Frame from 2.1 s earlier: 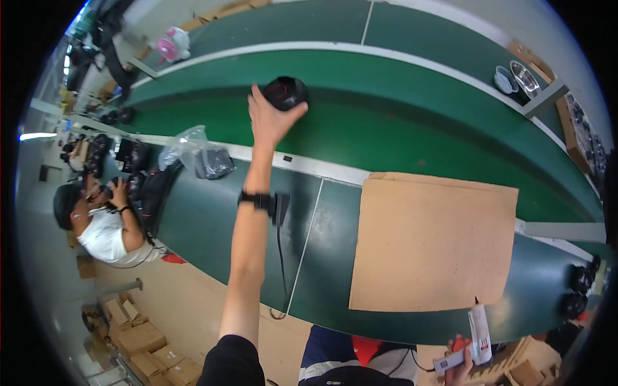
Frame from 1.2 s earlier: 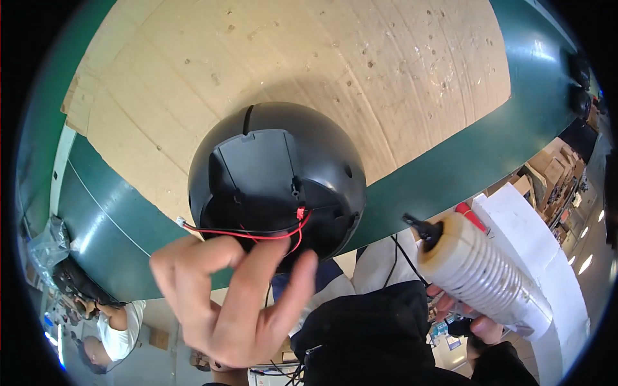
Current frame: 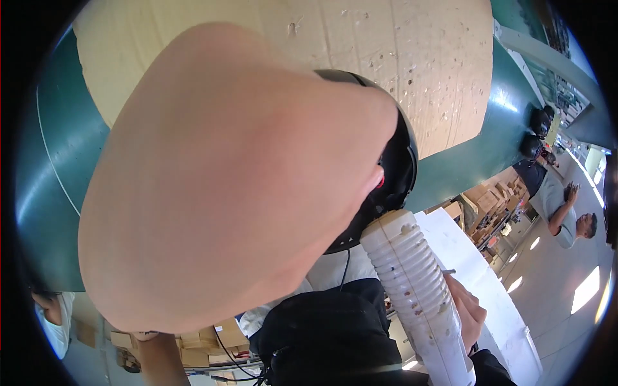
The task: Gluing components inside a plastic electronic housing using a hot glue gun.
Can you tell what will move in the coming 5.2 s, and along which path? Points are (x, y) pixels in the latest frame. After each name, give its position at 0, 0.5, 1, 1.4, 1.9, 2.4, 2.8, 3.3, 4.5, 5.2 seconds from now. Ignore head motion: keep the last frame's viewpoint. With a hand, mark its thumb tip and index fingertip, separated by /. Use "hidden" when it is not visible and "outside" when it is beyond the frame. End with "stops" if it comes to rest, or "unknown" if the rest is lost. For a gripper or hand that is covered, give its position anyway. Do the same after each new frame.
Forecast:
round black plastic housing with red wires: (372, 159) (394, 192) (357, 164) (332, 171) (321, 177) (341, 173) (313, 180) (311, 184) (257, 205) (272, 212)
white hot glue gun with orange trigger: (423, 299) (422, 304) (425, 306) (423, 306) (414, 315) (435, 306) (437, 314) (411, 321) (409, 326) (397, 323)
left hand: (330, 165)/(347, 161) (330, 165)/(339, 162) (314, 220)/(346, 210) (315, 266)/(342, 243) (284, 263)/(321, 240) (288, 292)/(323, 261) (275, 263)/(284, 257) (287, 325)/(292, 324) (230, 262)/(219, 267) (258, 313)/(233, 321)
right hand: (390, 319)/(414, 302) (389, 323)/(414, 308) (388, 327)/(413, 314) (401, 327)/(421, 299) (399, 336)/(416, 305) (399, 333)/(415, 312) (408, 332)/(422, 312) (382, 348)/(400, 318) (384, 337)/(398, 322) (386, 339)/(403, 326)

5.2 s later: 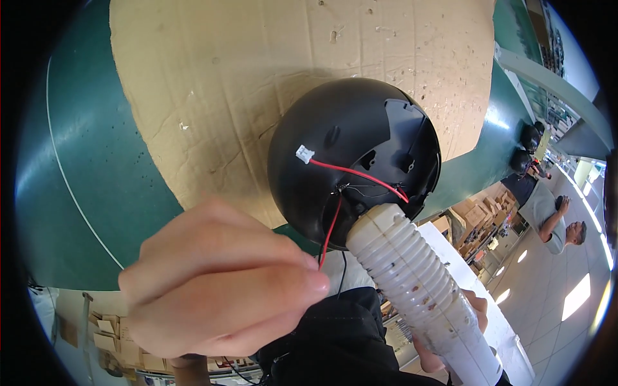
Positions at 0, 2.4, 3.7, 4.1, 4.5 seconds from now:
round black plastic housing with red wires: (354, 163) (498, 151) hidden hidden hidden
white hot glue gun with orange trigger: (427, 296) (378, 59) stops
left hand: (315, 282)/(315, 277) (484, 187)/(502, 115) (123, 177)/(92, 192) (144, 179)/(109, 193) (136, 186)/(104, 198)
right hand: (409, 321)/(424, 306) (469, 172)/(480, 175) (460, 156)/(468, 155) unknown

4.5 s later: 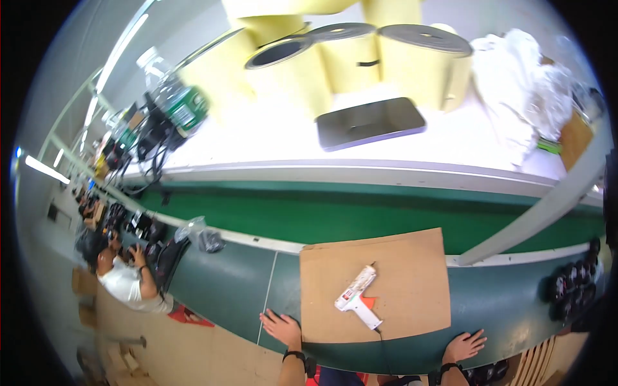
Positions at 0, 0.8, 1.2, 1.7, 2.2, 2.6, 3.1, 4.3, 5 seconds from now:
right hand: (470, 337)/(483, 332) (469, 338)/(483, 332) (470, 339)/(483, 334) (468, 340)/(482, 335) (468, 340)/(482, 334) (475, 336)/(487, 332) (477, 337)/(489, 333) (438, 346)/(434, 335) (407, 326)/(400, 316)

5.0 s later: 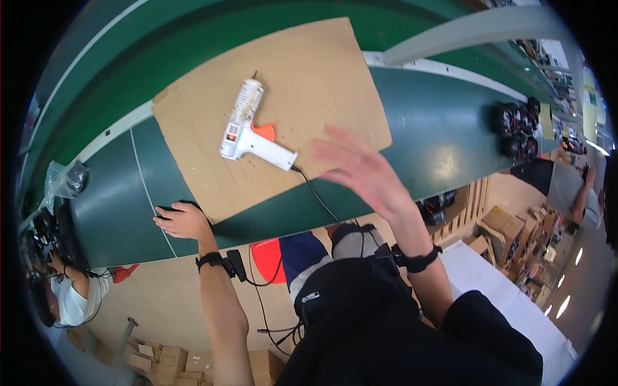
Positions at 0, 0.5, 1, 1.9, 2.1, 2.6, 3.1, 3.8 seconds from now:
right hand: (344, 154)/(323, 140) (380, 126)/(336, 116) (348, 134)/(362, 173) (370, 136)/(302, 124) (355, 157)/(338, 183) (331, 160)/(339, 145) (330, 167)/(346, 131) (377, 173)/(383, 151)

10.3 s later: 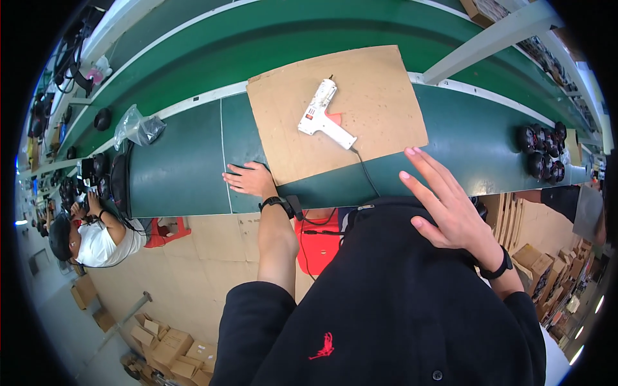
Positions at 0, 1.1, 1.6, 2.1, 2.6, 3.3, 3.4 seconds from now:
left hand: (244, 165)/(226, 167) (388, 248)/(403, 223) (416, 202)/(420, 170) (430, 237)/(436, 219) (422, 275)/(444, 260) (433, 259)/(436, 244) (434, 258)/(435, 244)
right hand: (413, 217)/(403, 173) (439, 221)/(430, 182) (533, 205)/(500, 159) (486, 278)/(456, 246) (435, 298)/(433, 280) (436, 280)/(431, 266) (437, 278)/(432, 264)

